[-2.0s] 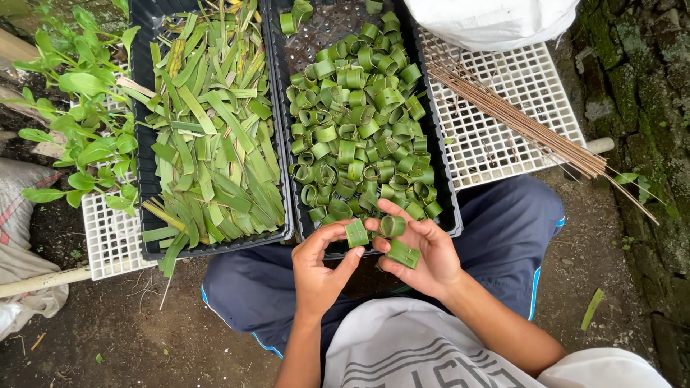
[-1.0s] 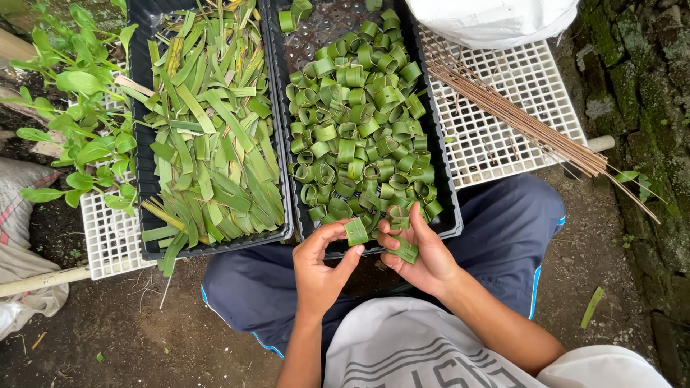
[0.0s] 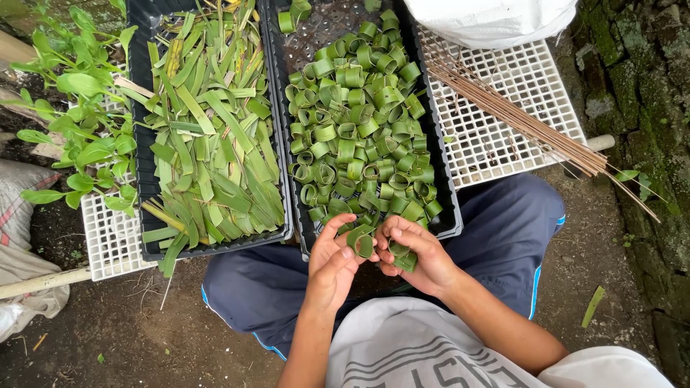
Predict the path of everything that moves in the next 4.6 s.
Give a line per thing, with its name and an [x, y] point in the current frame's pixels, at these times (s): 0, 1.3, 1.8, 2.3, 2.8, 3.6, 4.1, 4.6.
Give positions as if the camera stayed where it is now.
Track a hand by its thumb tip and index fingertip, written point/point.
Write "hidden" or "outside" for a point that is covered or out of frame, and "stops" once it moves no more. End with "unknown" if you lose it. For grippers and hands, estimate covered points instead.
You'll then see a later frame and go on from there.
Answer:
small bunch of green leaf rings: hidden hidden hidden hidden [412, 185] [388, 216] [402, 208] [405, 213]
left hand: [350, 251]/[353, 217] [345, 256]/[339, 236] [395, 258]/[385, 230] [368, 240]/[359, 196] [358, 219]/[351, 193] [340, 209]/[349, 188] [333, 210]/[340, 186] [349, 210]/[358, 195]

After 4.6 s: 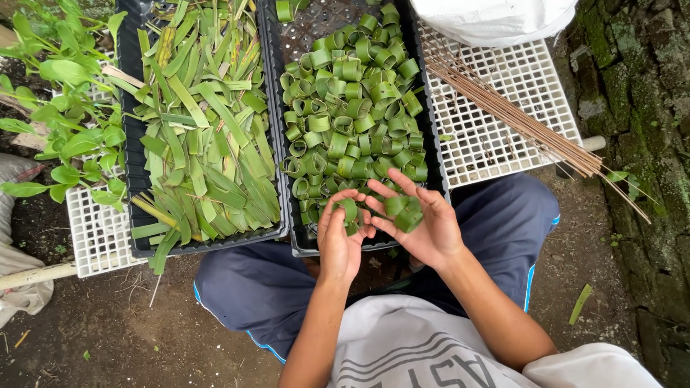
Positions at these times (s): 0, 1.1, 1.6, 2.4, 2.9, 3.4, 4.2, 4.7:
green leaf ring: [347, 210] [323, 224] [323, 223] [335, 229] [338, 222] [332, 214] stops
small bunch of green leaf rings: [403, 212] [397, 222] [394, 205] [389, 231] [381, 235] [381, 237] [383, 270] [384, 267]
left hand: [346, 208]/[355, 193] [324, 218]/[350, 222] [324, 217]/[353, 209] [337, 224]/[363, 202] [338, 218]/[364, 207] [331, 211]/[357, 210] [328, 213]/[351, 214] [330, 212]/[352, 214]
right hand: [417, 191]/[388, 172] [405, 219]/[381, 200] [417, 197]/[390, 189] [366, 242]/[378, 217] [374, 241]/[363, 220] [370, 244]/[371, 229] [370, 269]/[383, 271] [368, 268]/[380, 266]

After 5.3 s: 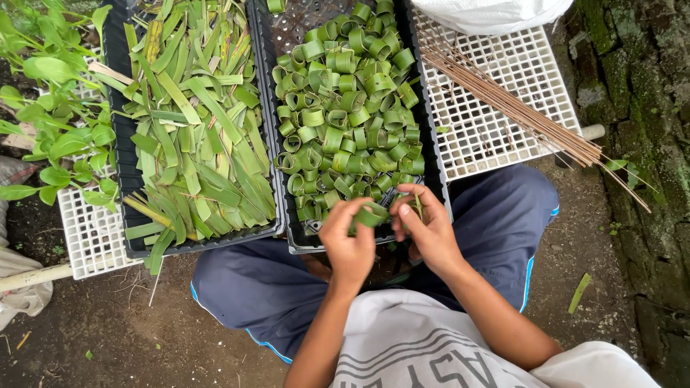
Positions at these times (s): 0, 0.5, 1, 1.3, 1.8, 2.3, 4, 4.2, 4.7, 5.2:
green leaf ring: [370, 216] [366, 231] hidden hidden hidden [356, 239] hidden hidden hidden hidden
small bunch of green leaf rings: [416, 207] [403, 223] [408, 228] [403, 237] [396, 220] [394, 217] hidden hidden hidden hidden
left hand: [363, 203]/[372, 198] [397, 221]/[393, 214] [377, 226]/[390, 222] [383, 234]/[390, 224] [374, 230]/[379, 218] [383, 231]/[379, 216] [368, 244]/[371, 234] [365, 239]/[369, 232] [375, 237]/[377, 233] [362, 234]/[366, 225]
right hand: [406, 205]/[397, 190] [395, 222]/[395, 202] [392, 231]/[402, 220] [398, 237]/[399, 234] [443, 190]/[407, 187] [404, 233]/[404, 179] outside [437, 90]/[429, 87] [396, 208]/[383, 162] [395, 184]/[386, 164]

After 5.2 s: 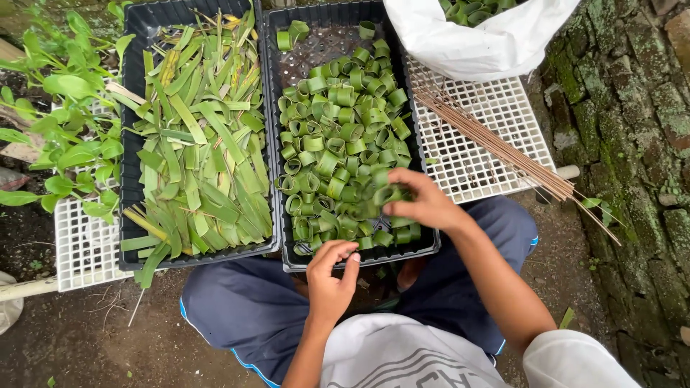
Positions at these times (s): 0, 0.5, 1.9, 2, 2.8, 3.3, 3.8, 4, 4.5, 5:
left hand: [354, 254]/[359, 246] [348, 247]/[345, 229] [349, 249]/[348, 237] [350, 250]/[348, 237] [397, 265]/[374, 211] [401, 262]/[379, 216] [368, 261]/[350, 223] [366, 258]/[355, 229] [370, 258]/[369, 241] [374, 257]/[372, 240]
right hand: [386, 209]/[378, 189] [385, 173]/[371, 156] [417, 182]/[416, 192] [407, 183]/[410, 182] [391, 236]/[369, 233] [388, 236]/[364, 234] [480, 11]/[473, 4] [437, 85]/[429, 83] [415, 192]/[406, 186] [412, 234]/[404, 238]

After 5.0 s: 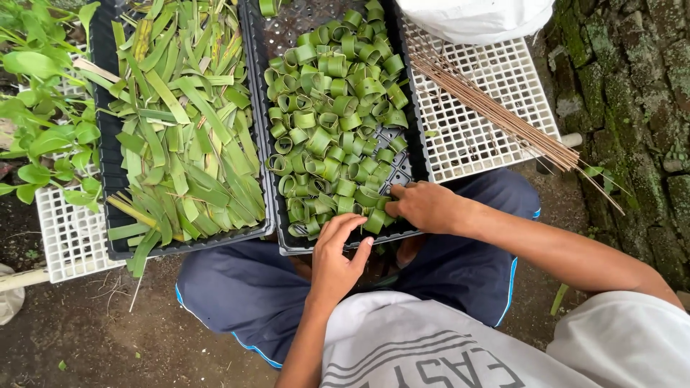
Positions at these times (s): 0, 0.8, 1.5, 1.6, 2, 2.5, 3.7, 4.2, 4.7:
small bunch of green leaf rings: hidden hidden [402, 189] [396, 194] [369, 201] [375, 200] [365, 218] stops
left hand: [369, 238]/[366, 220] [381, 238]/[378, 235] [389, 234]/[377, 218] [385, 230]/[366, 205] [347, 203]/[354, 183] [342, 201]/[358, 187] [348, 211]/[358, 218] [349, 213]/[359, 220] [352, 216]/[362, 222]
right hand: [409, 211]/[400, 216] [416, 219]/[404, 220] [402, 199]/[392, 192] [395, 205]/[385, 197] [371, 208]/[353, 202] [378, 197]/[374, 171] [362, 223]/[363, 207] [380, 222]/[368, 192] [389, 228]/[372, 196]

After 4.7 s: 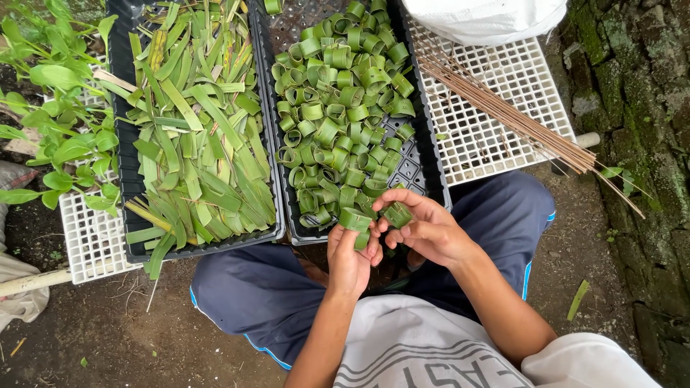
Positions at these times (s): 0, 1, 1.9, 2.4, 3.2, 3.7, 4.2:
small bunch of green leaf rings: [375, 220] [395, 200] [368, 226] outside hidden hidden hidden
green leaf ring: hidden hidden hidden hidden hidden [388, 198] [363, 234]
pair of green leaf rings: hidden hidden hidden hidden [401, 193] [404, 194] [401, 226]
left hand: [362, 219]/[373, 225] [355, 219]/[356, 212] [345, 216]/[361, 210] [329, 227]/[355, 210] [317, 239]/[338, 238] [343, 240]/[350, 237] [379, 241]/[365, 217]
right hand: [400, 232]/[382, 199] [403, 210]/[401, 215] [362, 244]/[373, 238] outside [393, 210]/[391, 182] [390, 212]/[385, 191] [383, 241]/[376, 215]

